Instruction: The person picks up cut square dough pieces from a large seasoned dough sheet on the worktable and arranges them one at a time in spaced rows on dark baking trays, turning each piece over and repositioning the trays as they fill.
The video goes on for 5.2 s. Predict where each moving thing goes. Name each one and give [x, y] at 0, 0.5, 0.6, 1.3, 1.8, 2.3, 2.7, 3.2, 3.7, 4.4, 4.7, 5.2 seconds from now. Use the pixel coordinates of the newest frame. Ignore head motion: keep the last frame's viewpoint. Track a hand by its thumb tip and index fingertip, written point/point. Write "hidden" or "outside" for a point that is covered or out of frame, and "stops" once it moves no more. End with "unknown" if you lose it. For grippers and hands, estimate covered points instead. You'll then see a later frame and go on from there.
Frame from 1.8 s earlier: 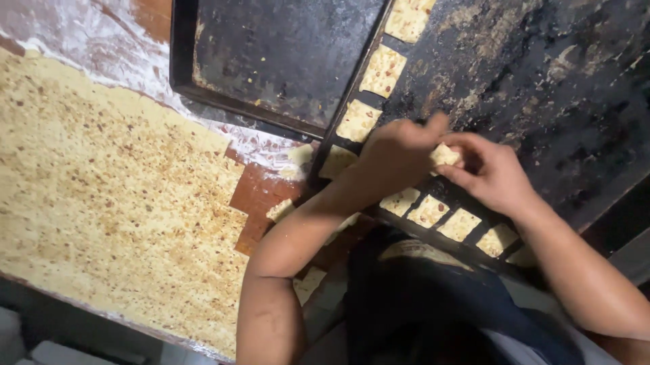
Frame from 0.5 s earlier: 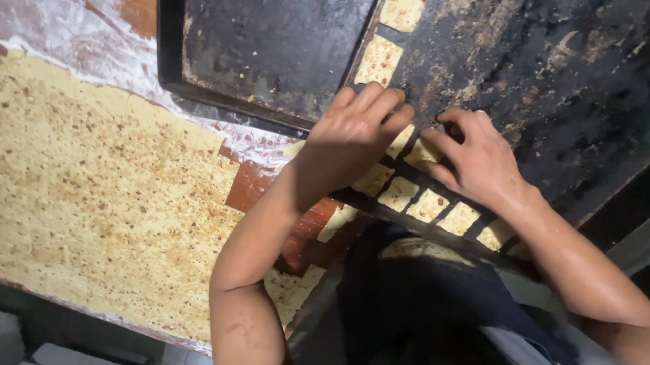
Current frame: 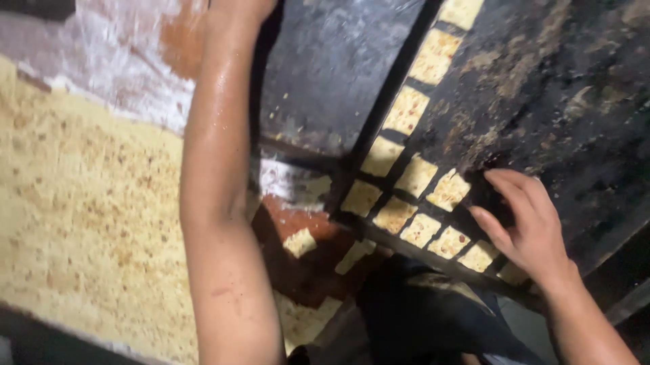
seasoned dough square: hidden outside [263, 55] [473, 221] [469, 228] [470, 227] [469, 225] [443, 196] stops
seasoned dough square: hidden hidden hidden hidden hidden hidden hidden hidden hidden outside outside [479, 200]
right hand: [473, 212]/[489, 176] [526, 203]/[549, 180] [531, 215]/[554, 192] [479, 236]/[488, 214] [472, 250]/[481, 213] [469, 251]/[482, 212] [469, 247]/[480, 207] [478, 228]/[496, 206] [494, 221]/[511, 202] [513, 238]/[528, 218] [524, 250]/[545, 230] [515, 231]/[510, 203]

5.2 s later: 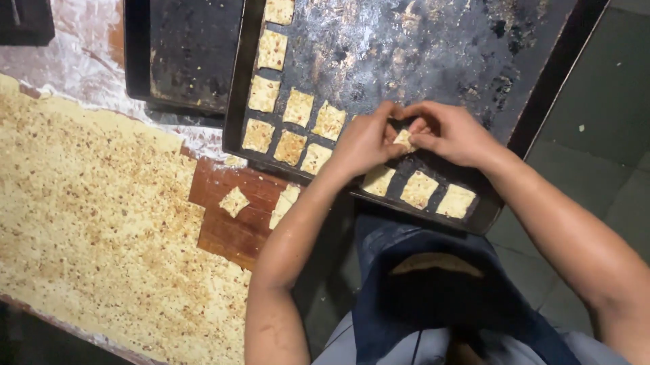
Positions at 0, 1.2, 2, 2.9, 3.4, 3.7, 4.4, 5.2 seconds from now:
seasoned dough square: [404, 141] [387, 129] stops
seasoned dough square: [234, 202] [234, 202] [234, 202] [234, 202] [234, 202] [234, 202] [234, 202] [242, 214]
left hand: [405, 149]/[398, 117] outside unknown
right hand: [413, 138]/[404, 115] [392, 123]/[398, 95] [428, 101]/[443, 81] [429, 142]/[426, 111] [428, 165]/[424, 126] [421, 180]/[426, 168] [410, 185]/[407, 169] [289, 223]/[285, 204]

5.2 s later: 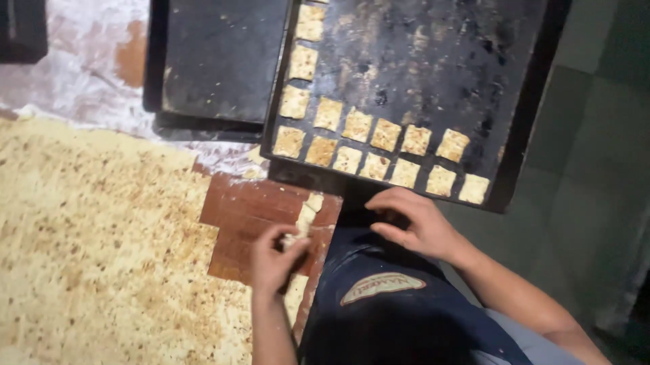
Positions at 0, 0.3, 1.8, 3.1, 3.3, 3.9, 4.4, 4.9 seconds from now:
seasoned dough square: [291, 241] [405, 212] [532, 151] [501, 170] [487, 173] hidden hidden hidden
left hand: [308, 240]/[299, 233] [399, 223]/[393, 206] [524, 165]/[521, 147] [400, 202]/[381, 183] [300, 263]/[282, 254] [281, 319]/[257, 305] [248, 325]/[248, 325] [227, 361]/[218, 346]
right hand: [376, 225]/[372, 205] [415, 222]/[395, 197] [537, 151]/[520, 132] [510, 178]/[497, 142] [494, 189]/[482, 152] [307, 304]/[287, 292] [279, 308]/[262, 297] [301, 298]/[290, 290]

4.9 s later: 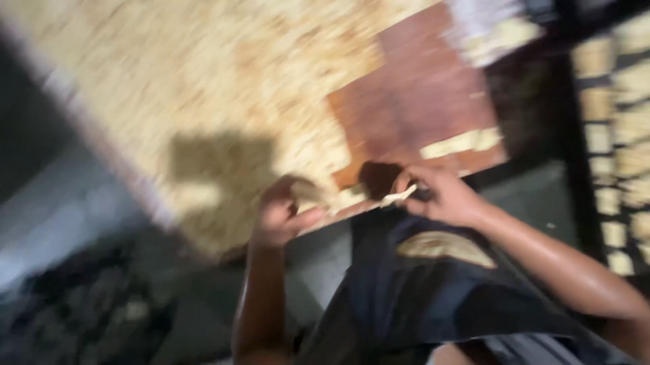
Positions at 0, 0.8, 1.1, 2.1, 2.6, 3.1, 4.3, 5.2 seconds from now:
seasoned dough square: [399, 195] outside outside outside stops
seasoned dough square: [310, 195] [625, 142] outside outside hidden hidden hidden hidden
left hand: [321, 212]/[319, 193] [585, 160]/[591, 141] outside [393, 118]/[383, 102] [367, 165]/[378, 148] [401, 170]/[410, 165] [374, 115]/[391, 99] [360, 108]/[359, 116]
right hand: [408, 205]/[403, 191] outside outside outside unknown

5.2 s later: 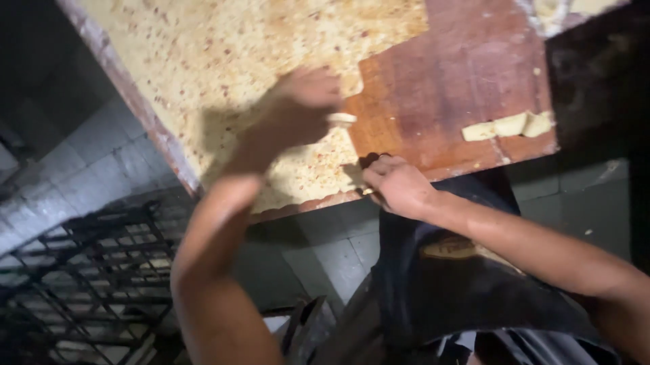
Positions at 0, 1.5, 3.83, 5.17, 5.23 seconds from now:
seasoned dough square: [341, 119] hidden hidden outside outside
pale dough square: [357, 176] outside hidden outside outside
pale dough square: hidden hidden [371, 194] outside outside
seasoned dough square: hidden hidden hidden [645, 213] outside
left hand: [333, 108]/[330, 115] outside [376, 136]/[370, 136] [618, 212]/[626, 186] outside
right hand: [374, 196]/[369, 182] outside [380, 210]/[384, 199] outside outside

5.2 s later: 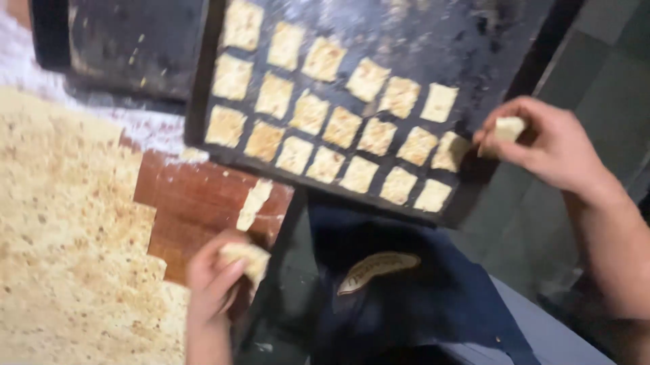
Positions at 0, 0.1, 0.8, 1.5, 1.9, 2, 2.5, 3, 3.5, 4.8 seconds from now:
pale dough square: [506, 129] [512, 100] [469, 83] [492, 89] [494, 89] [495, 90] [492, 91] [470, 84] hidden hidden
seasoned dough square: [247, 260] [288, 228] outside outside outside outside outside outside hidden hidden
left hand: [241, 267]/[244, 245] [281, 235]/[282, 212] outside outside outside outside outside [275, 15]/outside [192, 290]/[188, 274] [181, 282]/[179, 268]
right hand: [482, 148]/[478, 131] [492, 120]/[490, 104] [477, 97]/[482, 69] [497, 102]/[508, 72] [494, 100]/[511, 55] [492, 95]/[513, 56] [492, 106]/[512, 66] [477, 98]/[482, 60] [358, 186]/[343, 166] [259, 243]/[251, 236]

